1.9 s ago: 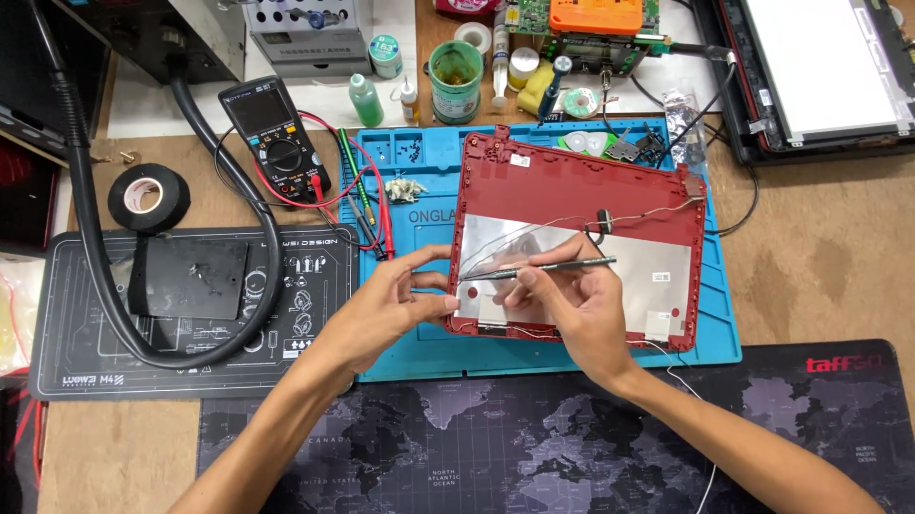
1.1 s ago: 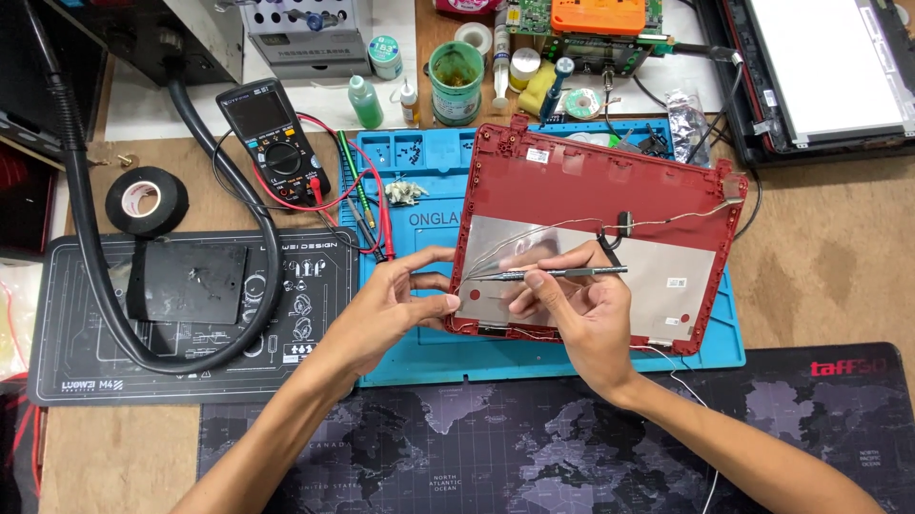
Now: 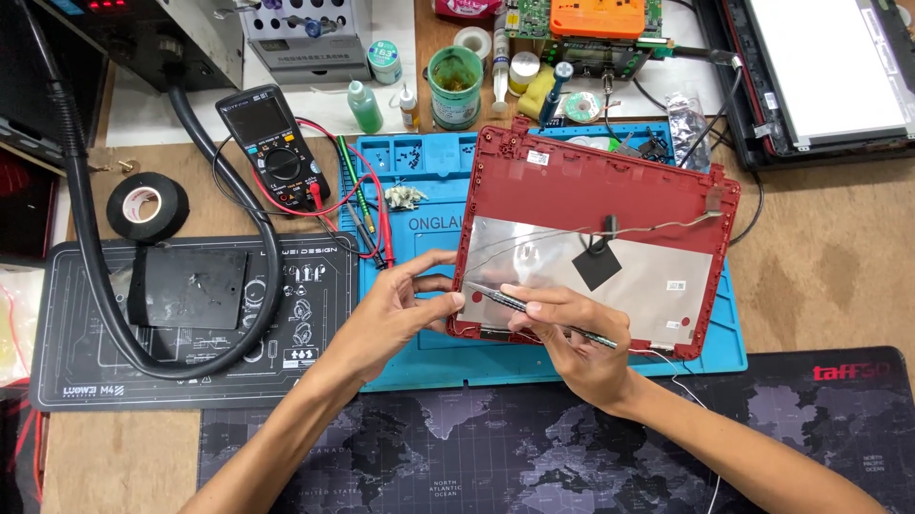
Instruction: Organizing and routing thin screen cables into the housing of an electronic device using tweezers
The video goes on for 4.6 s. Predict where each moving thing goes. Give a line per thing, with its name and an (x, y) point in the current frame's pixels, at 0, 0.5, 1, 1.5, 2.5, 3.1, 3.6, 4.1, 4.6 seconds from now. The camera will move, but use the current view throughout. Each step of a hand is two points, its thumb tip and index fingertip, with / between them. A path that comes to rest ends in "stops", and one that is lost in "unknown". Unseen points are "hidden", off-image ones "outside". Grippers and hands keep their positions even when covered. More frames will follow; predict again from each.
red laptop screen back cover: (593, 246) (587, 249) (579, 258) (578, 260) (580, 263) (581, 256) stops
metal tweezers: (543, 314) (535, 300) (530, 292) (531, 291) (534, 287) (543, 282) (539, 272) (538, 279) (531, 282)
thin screen cable with connector: (608, 233) (592, 250) (583, 249) (582, 251) (583, 249) (579, 249) (590, 252) (594, 256) (575, 260)
left hand: (462, 299)/(471, 258) (453, 306)/(468, 255) (462, 298)/(464, 243) (460, 292)/(469, 246) (462, 289)/(462, 254) (453, 291)/(462, 244) (452, 289)/(460, 242) (451, 291)/(463, 243) (444, 293)/(454, 238)
right hand: (516, 316)/(525, 308) (506, 300)/(510, 294) (509, 298)/(512, 287) (510, 297)/(514, 284) (520, 299)/(526, 283) (529, 284)/(533, 275) (522, 278)/(527, 267) (515, 284)/(520, 278) (505, 288)/(510, 282)

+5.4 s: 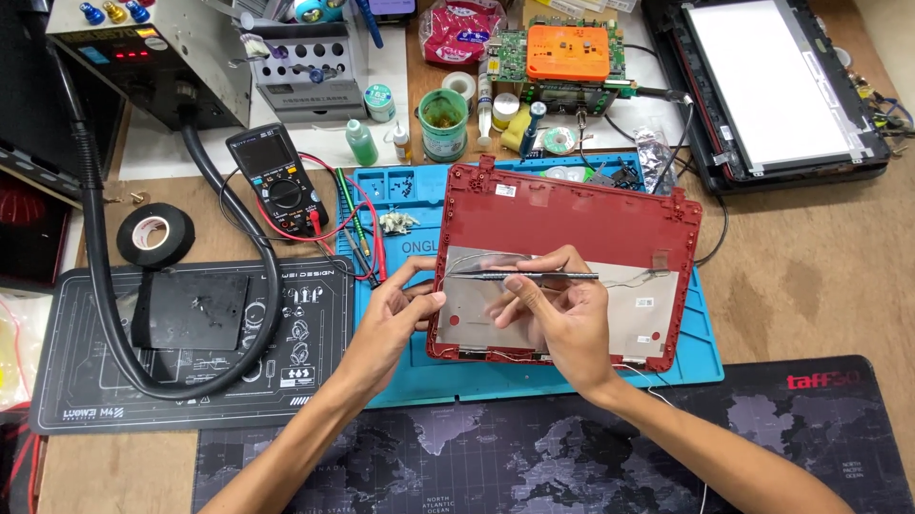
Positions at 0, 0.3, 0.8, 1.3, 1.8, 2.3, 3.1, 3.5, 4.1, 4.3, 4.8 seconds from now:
red laptop screen back cover: (563, 267) (562, 268) (553, 276) (562, 274) (554, 282) (551, 286) (555, 289) (534, 281) (464, 354) (484, 364) (487, 364)
metal tweezers: (523, 276) (525, 277) (523, 283) (515, 297) (521, 286) (520, 287) (514, 291) (555, 284) (600, 234) (573, 245) (563, 271)
thin screen cable with connector: (536, 260) (535, 261) (529, 265) (585, 291) (507, 269) (499, 276) (499, 272) (502, 294) (452, 325) (479, 341) (492, 343)
left hand: (445, 298)/(457, 267) (443, 303)/(447, 272) (443, 299)/(450, 259) (440, 297)/(449, 261) (438, 302)/(448, 258) (431, 313)/(443, 256) (437, 292)/(447, 263) (413, 270)/(424, 238) (401, 241)/(428, 216) (445, 244)/(477, 234) (451, 251)/(489, 243)
right hand: (510, 276)/(515, 265) (514, 276)/(520, 268) (508, 284)/(515, 278) (495, 303)/(501, 300) (509, 288)/(515, 281) (504, 290)/(512, 286) (501, 294)/(507, 291) (543, 286)/(549, 278) (587, 236)/(582, 228) (559, 250)/(555, 242) (538, 268)/(544, 261)

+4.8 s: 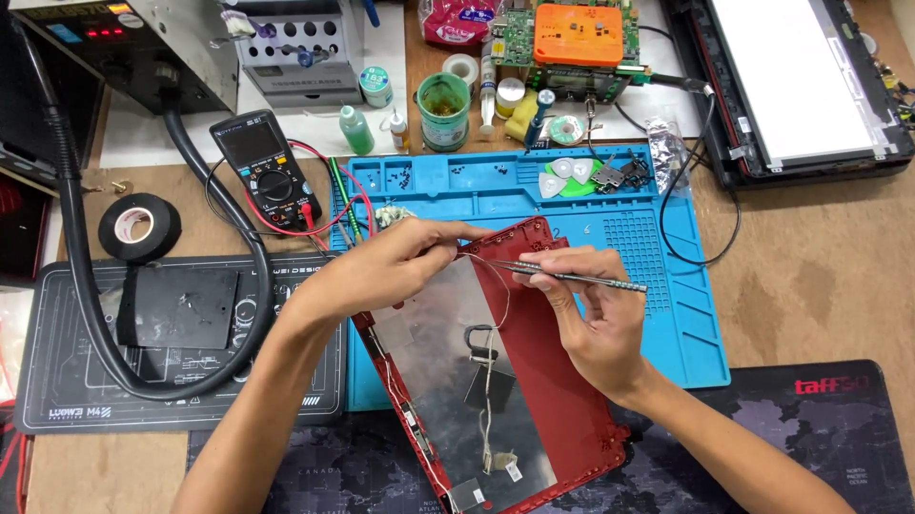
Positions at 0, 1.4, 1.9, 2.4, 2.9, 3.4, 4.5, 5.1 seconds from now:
thin screen cable with connector: (492, 351) (512, 338) (508, 334) (513, 327) (519, 322) (510, 320) stops
left hand: (450, 252)/(490, 244) (476, 251)/(489, 259) (476, 251)/(478, 260) (476, 252)/(479, 263) (478, 255)/(482, 264) (477, 249)/(474, 264) (485, 249)/(487, 269) (482, 251)/(474, 268)

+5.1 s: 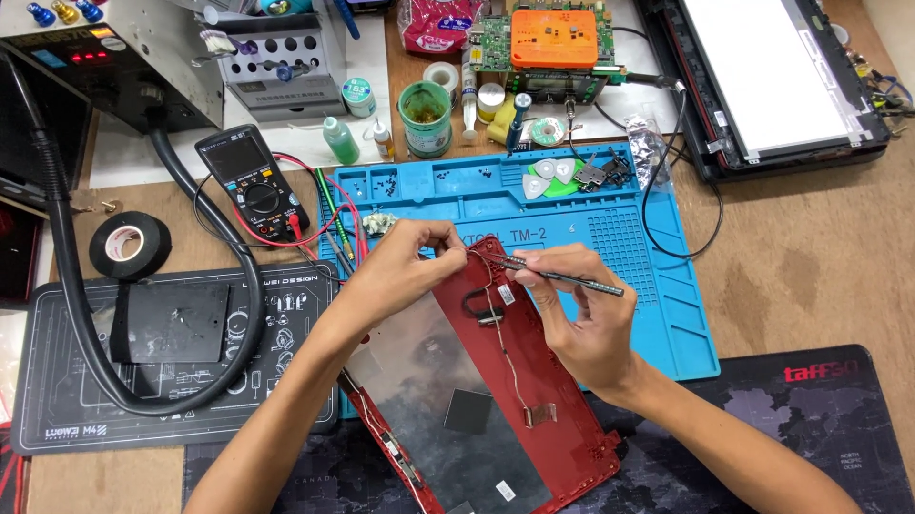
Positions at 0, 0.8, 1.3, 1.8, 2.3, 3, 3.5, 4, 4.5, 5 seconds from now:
red laptop screen back cover: (473, 383) (473, 382) (475, 386) (478, 386) (483, 385) (494, 372) (545, 308) (561, 322) stops
metal tweezers: (555, 276) (552, 282) (546, 277) (546, 275) (550, 272) (613, 271) (632, 244) (532, 259) (524, 276) (518, 281)
thin screen cable with connector: (495, 317) (495, 312) (501, 307) (501, 308) (503, 305) (497, 283) (469, 260) (484, 278) (485, 285) (483, 288)
left hand: (467, 253)/(460, 271) (469, 256)/(461, 271) (473, 250)/(480, 269) (473, 245)/(478, 269) (469, 245)/(476, 266) (452, 234)/(462, 249) (405, 253)/(406, 266) (419, 277)/(435, 275) (425, 278)/(454, 268) (425, 281)/(456, 276)
right hand: (526, 271)/(529, 267) (524, 275)/(522, 275) (525, 270)/(525, 271) (522, 270)/(522, 265) (523, 271)/(524, 264) (574, 262)/(582, 254) (608, 246)/(615, 240) (519, 261)/(518, 253) (501, 276)/(503, 269) (498, 283)/(500, 277)

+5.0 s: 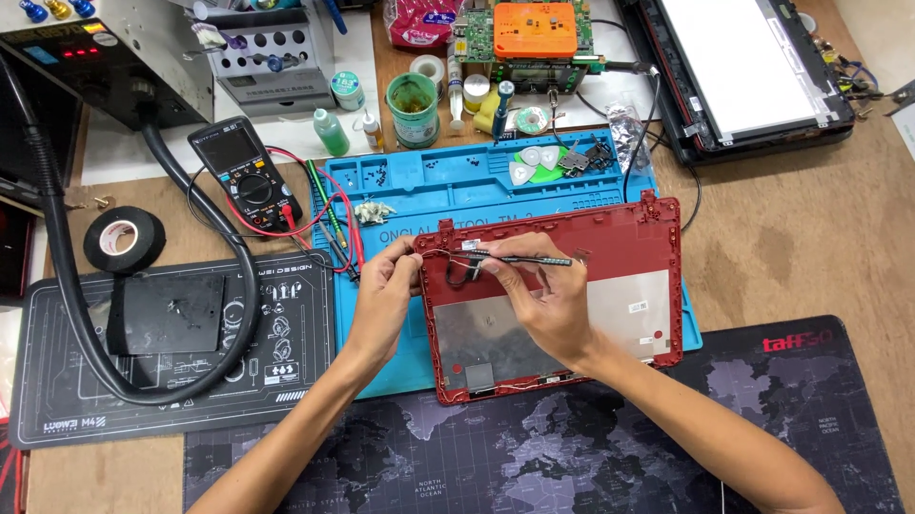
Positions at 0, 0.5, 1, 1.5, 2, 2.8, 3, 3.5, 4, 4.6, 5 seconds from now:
thin screen cable with connector: (475, 266) (473, 266) (471, 276) (469, 282) (468, 288) (475, 274) stops
left hand: (418, 261)/(448, 255) (421, 261)/(451, 252) (423, 253)/(446, 250) (426, 253)/(443, 249) (432, 257)/(443, 249) (440, 261)/(444, 252) (440, 261)/(441, 253) (439, 260)/(441, 254) (438, 257)/(439, 250) stops

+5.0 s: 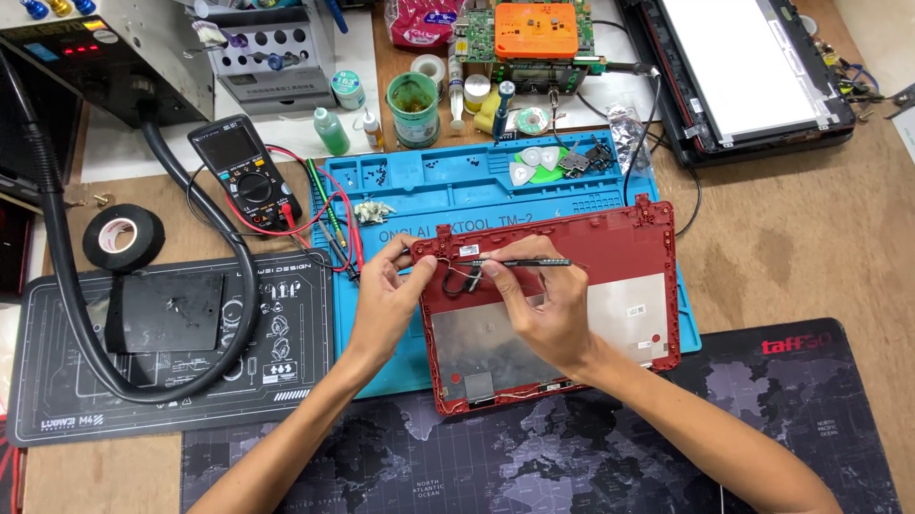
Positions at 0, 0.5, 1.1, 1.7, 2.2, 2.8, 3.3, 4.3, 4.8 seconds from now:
left hand: (431, 256)/(436, 252) (438, 259)/(436, 254) (442, 262)/(434, 261) (441, 260)/(438, 253) (443, 266)/(440, 245) (446, 264)/(443, 247) (449, 263)/(446, 245) (456, 270)/(453, 267) (452, 276)/(449, 272)
right hand: (487, 262)/(492, 262) (488, 263)/(495, 262) (488, 267)/(496, 267) (490, 267)/(491, 270) (492, 254)/(490, 260) (495, 272)/(496, 267) (490, 280)/(490, 280) (491, 255)/(489, 255) (486, 263)/(482, 268)

